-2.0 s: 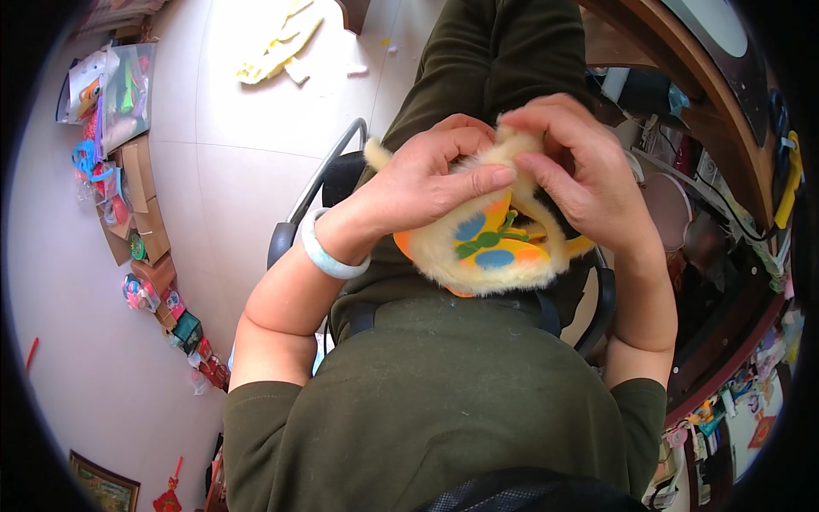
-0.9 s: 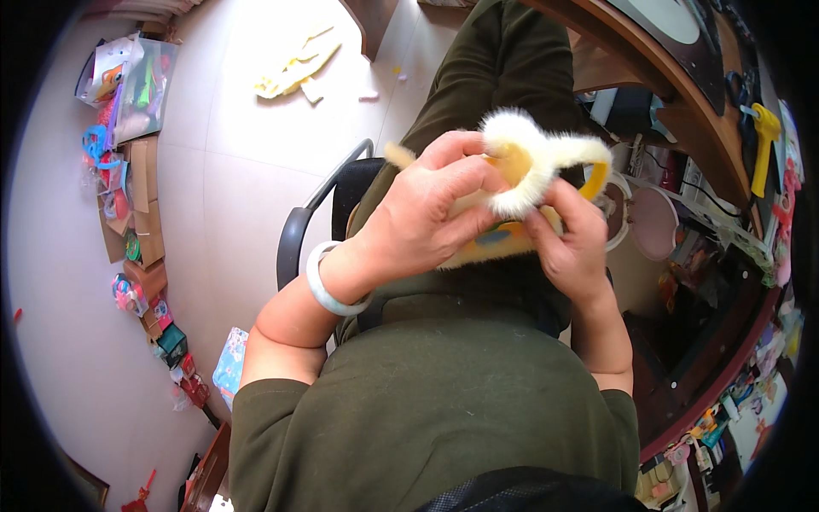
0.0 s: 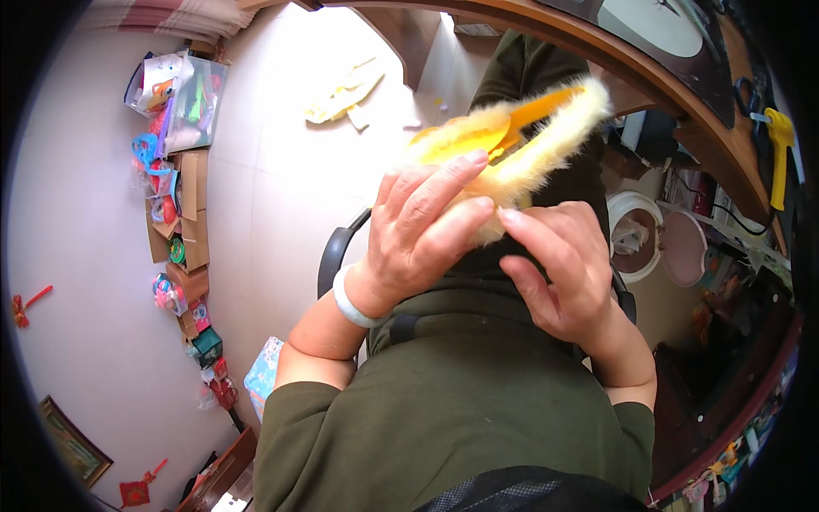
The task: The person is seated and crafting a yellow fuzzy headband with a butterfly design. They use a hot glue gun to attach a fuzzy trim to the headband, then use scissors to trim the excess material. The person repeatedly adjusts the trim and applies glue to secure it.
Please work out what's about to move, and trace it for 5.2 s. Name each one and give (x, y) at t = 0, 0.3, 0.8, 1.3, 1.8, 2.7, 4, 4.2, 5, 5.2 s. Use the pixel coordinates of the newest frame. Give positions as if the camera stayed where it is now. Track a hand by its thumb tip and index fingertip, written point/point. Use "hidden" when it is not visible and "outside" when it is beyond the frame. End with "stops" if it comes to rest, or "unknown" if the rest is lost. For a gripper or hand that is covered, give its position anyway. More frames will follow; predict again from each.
yellow fuzzy butterfly felt bag with loop handle: (493, 160) (511, 169) (517, 172) (548, 166) (539, 181) (491, 189) (496, 208) (499, 209) (522, 206) (515, 203)
blue-handled scissors: (752, 90) (752, 90) (752, 90) (752, 90) (754, 94) (737, 189) (559, 278) (555, 276) (634, 229) (599, 219)
strip of pale yellow fuzzy trim: (485, 224) (504, 238) (530, 237) (520, 226) (515, 236) (486, 236) (490, 267) (493, 270) (493, 251) (481, 239)
left hand: (482, 220)/(479, 205) (491, 219)/(495, 204) (510, 228)/(509, 213) (500, 204)/(519, 181) (477, 200)/(510, 185) (465, 215)/(472, 195) (483, 264)/(493, 215) (484, 263)/(497, 217) (482, 244)/(504, 210) (461, 228)/(481, 185)
right hand: (506, 257)/(516, 226) (518, 214)/(527, 205) (544, 218)/(546, 195) (700, 171)/(695, 162) (762, 109)/(766, 117) (732, 254)/(711, 184) (578, 328)/(553, 274) (574, 328)/(545, 272) (644, 275)/(630, 189) (608, 250)/(591, 211)

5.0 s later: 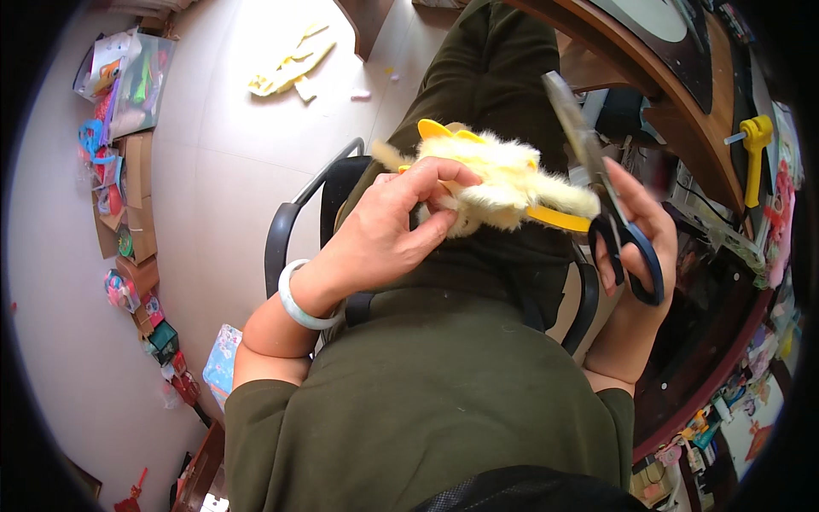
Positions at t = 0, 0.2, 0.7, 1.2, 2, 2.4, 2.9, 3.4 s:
yellow fuzzy butterfly felt bag with loop handle: (486, 177) (479, 173) (500, 172) (503, 171) (501, 155) (506, 157) (500, 160) (500, 163)
blue-handled scissors: (607, 205) (567, 192) (554, 184) (723, 135) (712, 69) stops
yellow hot glue gun: (755, 147) (755, 147) (755, 147) (755, 147) (755, 147) (754, 147) (746, 229) (616, 202)
left hand: (443, 217)/(467, 180) (420, 200)/(442, 154) (508, 160)/(495, 134) (517, 153)/(526, 109) (489, 117)/(520, 108) (502, 131)/(546, 122) (479, 143)/(526, 140) (482, 151)/(525, 144)
right hand: (621, 251)/(601, 164) (577, 224)/(557, 185) (553, 195)/(537, 172) (708, 130)/(720, 100) (767, 159)/(777, 155) (751, 172)/(762, 162) (759, 224)/(755, 208) (600, 236)/(606, 206)

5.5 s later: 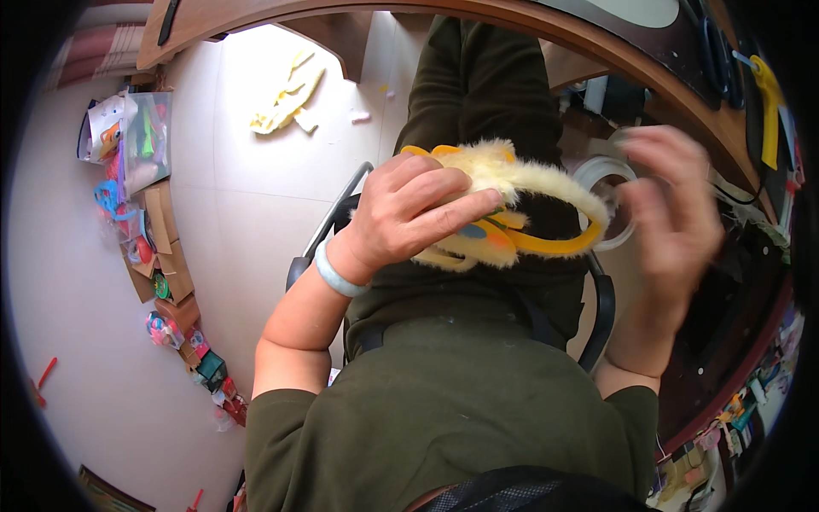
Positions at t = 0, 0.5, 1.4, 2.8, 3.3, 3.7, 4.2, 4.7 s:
yellow fuzzy butterfly felt bag with loop handle: (486, 207) (487, 213) (485, 215) (477, 207) (481, 223) (471, 233) (473, 281) (468, 294)
left hand: (458, 202)/(491, 193) (475, 199)/(482, 187) (480, 191)/(493, 175) (480, 190)/(421, 62) (487, 203)/(417, 74) (467, 215)/(391, 100) (457, 252)/(462, 183) (479, 266)/(459, 177)
right hand: (626, 184)/(637, 148) (522, 203)/(521, 183) (523, 195)/(523, 169) (551, 145)/(558, 123) (481, 187)/(484, 151) (561, 174)/(563, 145) (507, 223)/(487, 221) (483, 267)/(479, 255)

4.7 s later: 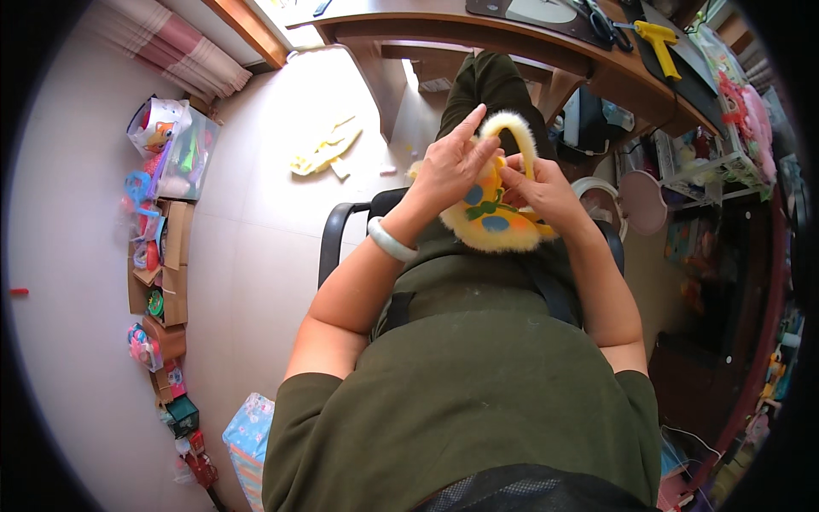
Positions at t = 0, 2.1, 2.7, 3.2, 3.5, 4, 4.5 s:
yellow fuzzy butterfly felt bag with loop handle: (493, 202) (483, 215) (505, 181) (516, 166) (481, 154) (477, 195) (474, 203)
left hand: (498, 145)/(478, 108) (451, 132)/(453, 129) (457, 164)/(457, 128) (446, 160)/(452, 132) (449, 164)/(408, 110) (404, 141)/(414, 117) (442, 155)/(432, 128)
right hand: (501, 167)/(497, 175) (493, 170)/(486, 166) (553, 138)/(534, 137) (568, 132)/(540, 132) (590, 128)/(587, 110) (504, 111)/(495, 113) (495, 159)/(493, 123)

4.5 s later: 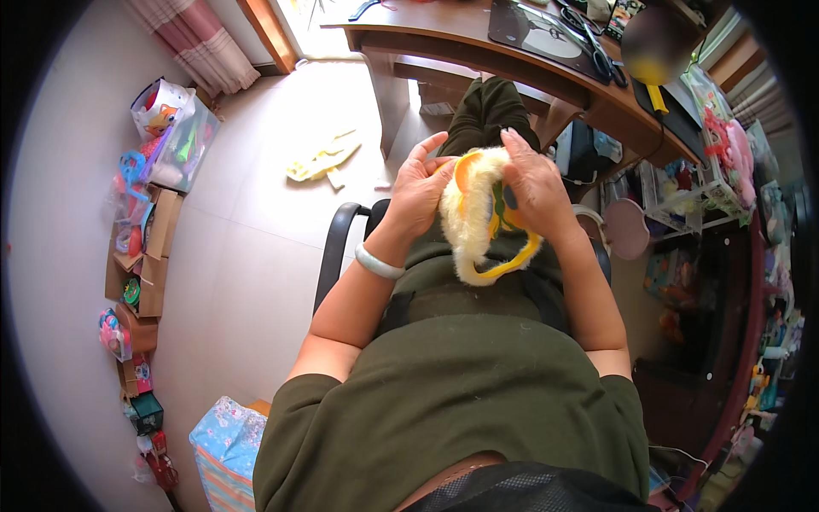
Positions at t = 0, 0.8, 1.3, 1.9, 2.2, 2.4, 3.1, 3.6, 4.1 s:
yellow fuzzy butterfly felt bag with loop handle: (479, 209) (480, 198) (477, 185) (493, 166) (504, 168) (504, 164) (508, 152) stops
left hand: (453, 162)/(444, 139) (437, 158)/(427, 145) (414, 144)/(444, 133) (405, 146)/(450, 138) (422, 155)/(464, 141) (467, 184)/(453, 135) (491, 207)/(481, 162) (485, 202)/(483, 166) (476, 197)/(471, 154)
right hand: (503, 167)/(501, 138) (521, 166)/(520, 150) (533, 156)/(523, 151) (558, 93)/(542, 97) (546, 66)/(529, 74) (545, 62)/(528, 69) (558, 50)/(535, 51) (561, 50)/(539, 52) (565, 57)/(543, 60)

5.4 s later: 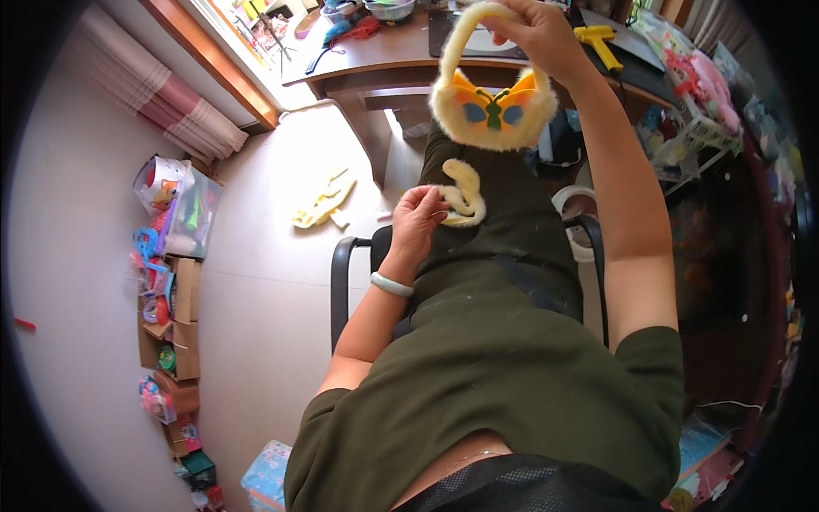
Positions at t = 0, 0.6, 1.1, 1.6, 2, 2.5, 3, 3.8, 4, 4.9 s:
yellow fuzzy butterfly felt bag with loop handle: (494, 105) (533, 83) (613, 101) (590, 117) (547, 134) (524, 144) (489, 155) (474, 159) (473, 154) (473, 163)
left hand: (431, 190)/(434, 189) (440, 190)/(446, 193) (461, 191)/(469, 190) (436, 185)/(440, 187) (529, 216)/(480, 124) (502, 206)/(487, 143) (467, 168)/(476, 180) (388, 149)/(448, 143) (447, 184)/(440, 155) (449, 198)/(424, 166)
right hand: (484, 17)/(483, 18) outside outside (571, 14)/(551, 19) (520, 52)/(502, 56) (506, 71)/(487, 68) (499, 63)/(478, 75) (504, 71)/(486, 81) (514, 75)/(493, 84) (520, 141)/(528, 108)

